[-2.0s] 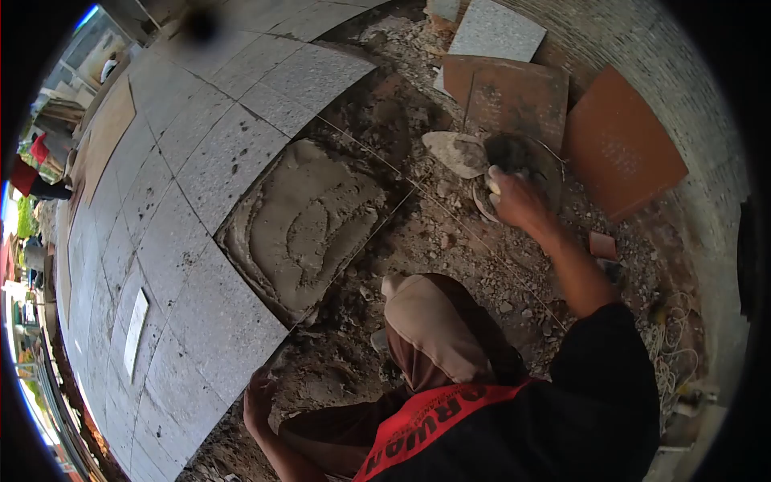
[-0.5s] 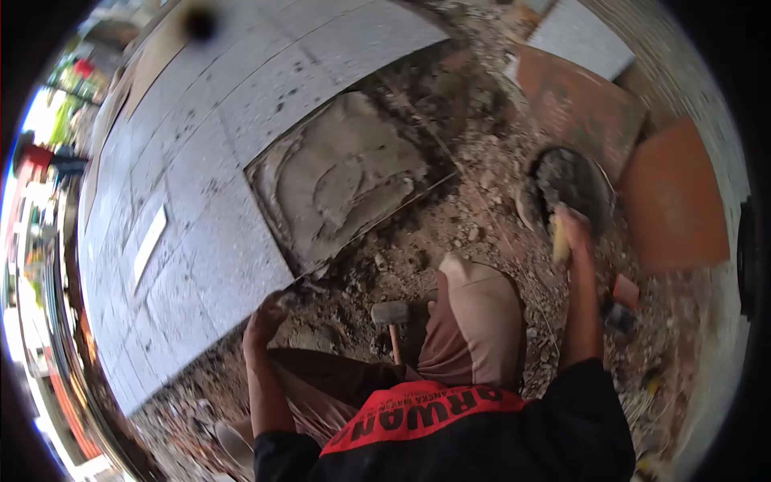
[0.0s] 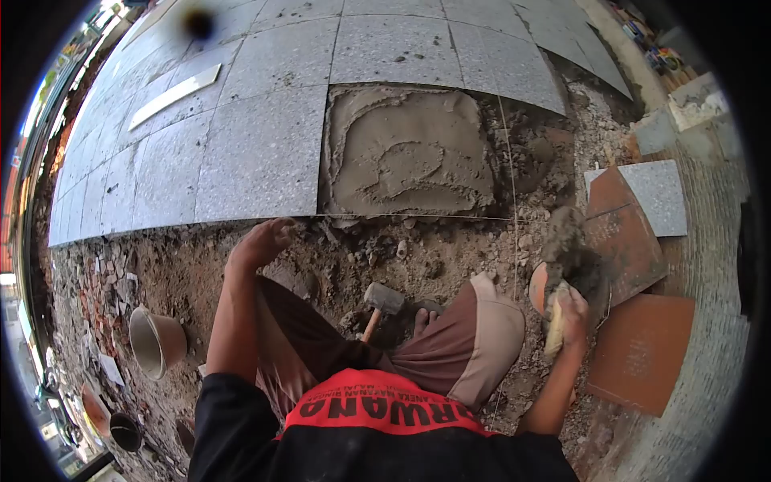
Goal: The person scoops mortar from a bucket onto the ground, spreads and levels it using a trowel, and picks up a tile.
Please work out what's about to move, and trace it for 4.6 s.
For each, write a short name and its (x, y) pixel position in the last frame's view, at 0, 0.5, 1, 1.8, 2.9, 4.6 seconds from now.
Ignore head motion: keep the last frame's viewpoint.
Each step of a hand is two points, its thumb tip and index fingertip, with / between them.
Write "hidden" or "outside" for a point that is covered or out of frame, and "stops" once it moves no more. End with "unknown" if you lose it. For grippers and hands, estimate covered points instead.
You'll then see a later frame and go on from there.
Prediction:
mortar trowel with yellowish handle: (561, 283) (443, 184) (472, 210) (418, 202) (431, 200) (351, 136)
left hand: (290, 241)/(292, 223) (270, 263)/(275, 244) (234, 276)/(238, 256) (227, 282)/(227, 261) (250, 273)/(257, 253) (221, 312)/(225, 286)
right hand: (565, 290)/(559, 286) (453, 177)/(443, 177) (467, 220)/(470, 222) (410, 215)/(416, 213) (428, 216)/(435, 211) (358, 149)/(366, 149)

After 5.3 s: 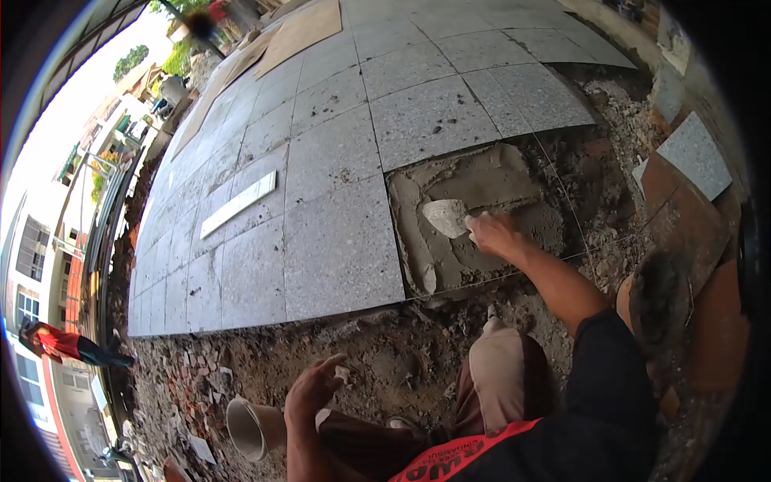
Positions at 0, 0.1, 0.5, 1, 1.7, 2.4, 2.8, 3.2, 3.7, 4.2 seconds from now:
mortar trowel with yellowish handle: (458, 221) (441, 204) (495, 168) (534, 222) (526, 265) (680, 306) (663, 331) (665, 304) (572, 229) (470, 284)
left hand: (343, 381)/(344, 356) (340, 388)/(339, 362) (339, 390)/(334, 364) (352, 369)/(356, 344) (403, 339)/(414, 316) (407, 317)/(408, 299) (403, 319)/(405, 302) (413, 320)/(406, 320) (399, 330)/(389, 316) (368, 345)/(361, 324)
right hand: (475, 234)/(472, 228) (460, 217)/(460, 212) (505, 177)/(506, 175) (527, 220)/(530, 222) (544, 283)/(547, 273) (683, 325)/(683, 316) (661, 340)/(661, 334) (666, 324)/(666, 309) (577, 260)/(581, 255) (470, 285)/(473, 288)

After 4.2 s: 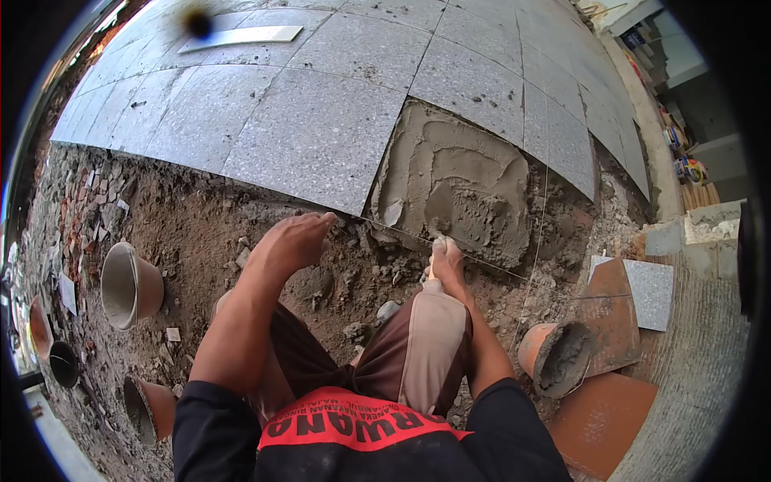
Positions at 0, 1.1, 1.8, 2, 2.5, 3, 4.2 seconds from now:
mortar trowel with yellowish handle: (438, 241) (417, 233) (528, 273) (476, 250) (535, 256) (446, 117) (470, 195)
left hand: (327, 244)/(327, 217) (314, 243)/(325, 217) (360, 243)/(374, 213) (381, 244)/(393, 222) (385, 255)/(392, 227) (332, 357)/(328, 313) (368, 313)/(376, 278)
right hand: (439, 242)/(437, 246) (420, 243)/(421, 239) (532, 298)/(536, 288) (487, 275)/(493, 266) (532, 278)/(541, 268) (462, 132)/(465, 125) (493, 219)/(488, 203)

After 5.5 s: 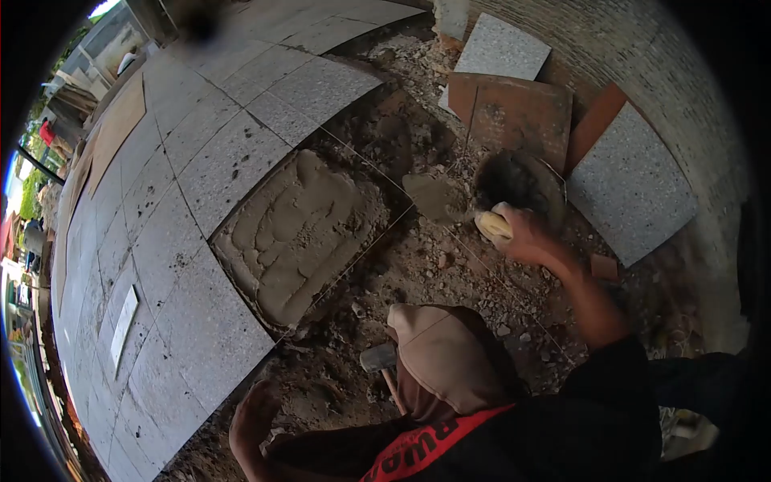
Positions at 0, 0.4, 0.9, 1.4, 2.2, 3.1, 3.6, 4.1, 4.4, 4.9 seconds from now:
mortar trowel with yellowish handle: (460, 208) (532, 199) (527, 187) (326, 157) (294, 212) (296, 250) hidden hidden hidden hidden
left hand: (277, 403)/(268, 384) (283, 380)/(272, 362) (275, 372)/(273, 367) (268, 420)/(256, 416) (275, 429)/(249, 404) (271, 415)/(254, 391) unknown
right hand: (503, 237)/(502, 212) (550, 218)/(544, 201) (539, 220)/(538, 195) (349, 175)/(343, 157) (293, 218)/(298, 212) (318, 258)/(312, 242) unknown

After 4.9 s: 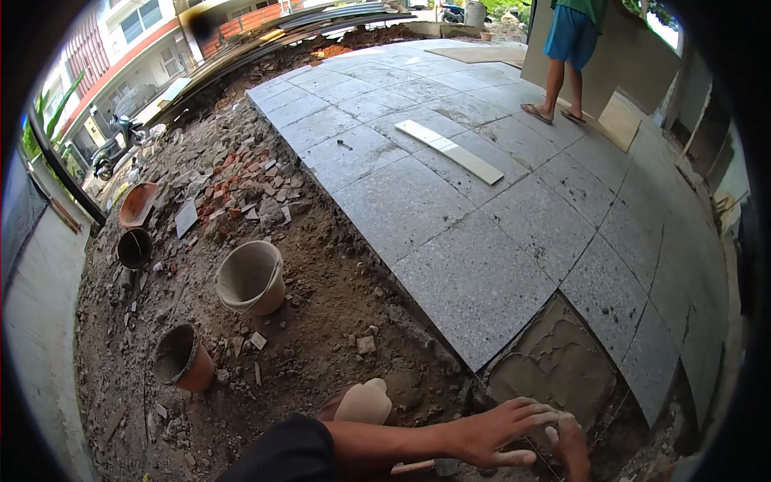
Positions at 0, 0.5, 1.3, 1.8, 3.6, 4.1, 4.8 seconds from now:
left hand: (532, 457)/(555, 412) outside unknown
right hand: (550, 432)/(557, 416) outside unknown

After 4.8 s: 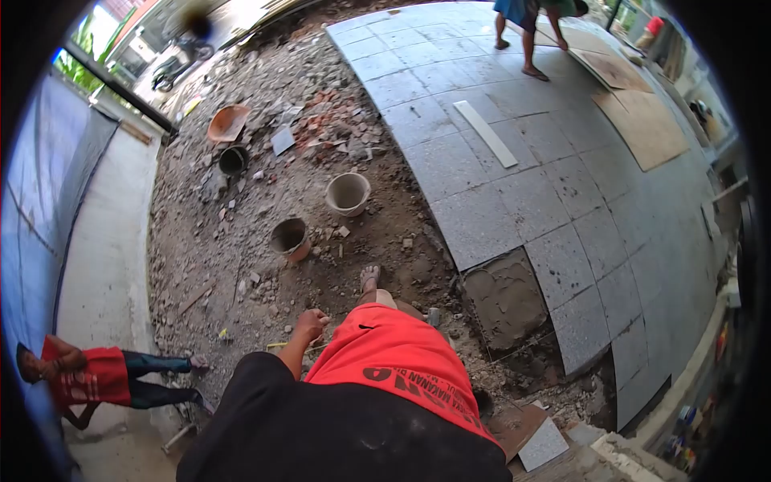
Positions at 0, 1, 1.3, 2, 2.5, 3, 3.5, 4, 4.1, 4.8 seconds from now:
mortar trowel with yellowish handle: hidden (455, 401) (455, 401) (455, 401) (463, 404) (471, 405) (497, 295) (517, 250) (514, 251) (495, 267)
pale cement-coated bucket: (348, 194) (348, 194) (348, 194) (362, 221) (423, 304) (453, 324) (460, 277) (434, 226) (428, 225) (436, 252)
left hand: (328, 323)/(326, 320) (323, 240)/(324, 243) (344, 216)/(345, 223) (336, 218)/(339, 220) (396, 298)/(390, 290) (432, 304)/(425, 304) (428, 262)/(424, 267) (406, 219)/(401, 225) (400, 216)/(395, 222) (407, 237)/(403, 243)
right hand: (465, 400)/(466, 395) (394, 364)/(395, 364) (381, 368)/(382, 372) (436, 397)/(436, 399) (453, 399)/(458, 407) (462, 407)/(459, 403) (488, 306)/(490, 312) (512, 259)/(514, 264) (507, 261)/(509, 265) (489, 276)/(492, 282)

